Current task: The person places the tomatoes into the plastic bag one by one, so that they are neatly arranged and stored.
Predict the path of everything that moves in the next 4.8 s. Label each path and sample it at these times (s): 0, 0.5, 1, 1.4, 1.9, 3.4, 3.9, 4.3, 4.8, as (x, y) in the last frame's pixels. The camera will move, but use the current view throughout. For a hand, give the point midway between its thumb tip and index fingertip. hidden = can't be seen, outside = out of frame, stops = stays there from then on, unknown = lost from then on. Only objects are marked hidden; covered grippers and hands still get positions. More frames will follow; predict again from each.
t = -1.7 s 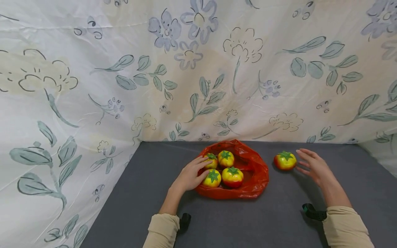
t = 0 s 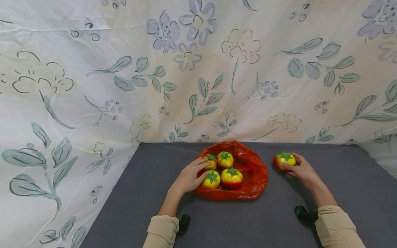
yellow-red tomato with green stem: (284, 161) (284, 162) (286, 159) (287, 156) (289, 152) (277, 147) (269, 149) (266, 151) (261, 153)
right hand: (289, 158) (289, 159) (290, 156) (293, 153) (295, 148) (281, 143) (274, 145) (270, 147) (265, 149)

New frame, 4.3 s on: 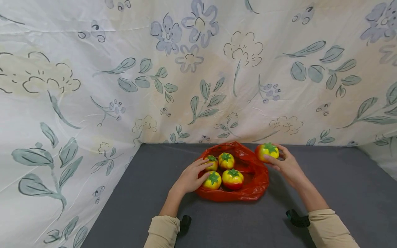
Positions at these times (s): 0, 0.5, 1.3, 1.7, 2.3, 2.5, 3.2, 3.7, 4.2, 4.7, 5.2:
yellow-red tomato with green stem: (267, 153) (262, 156) (258, 159) (256, 161) (252, 165) (252, 166) (250, 167) (249, 166) stops
right hand: (272, 149) (266, 152) (261, 156) (259, 158) (254, 162) (254, 163) (252, 165) (253, 165) (251, 165) (251, 165) (255, 160)

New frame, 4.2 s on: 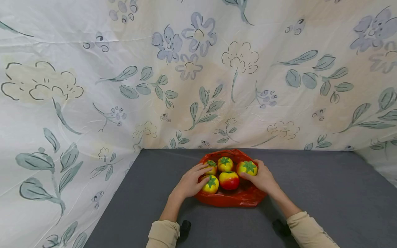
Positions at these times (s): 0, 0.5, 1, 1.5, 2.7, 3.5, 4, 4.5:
right hand: (250, 168) (250, 168) (254, 164) (258, 161) (253, 167) (250, 150) (232, 153) (235, 162)

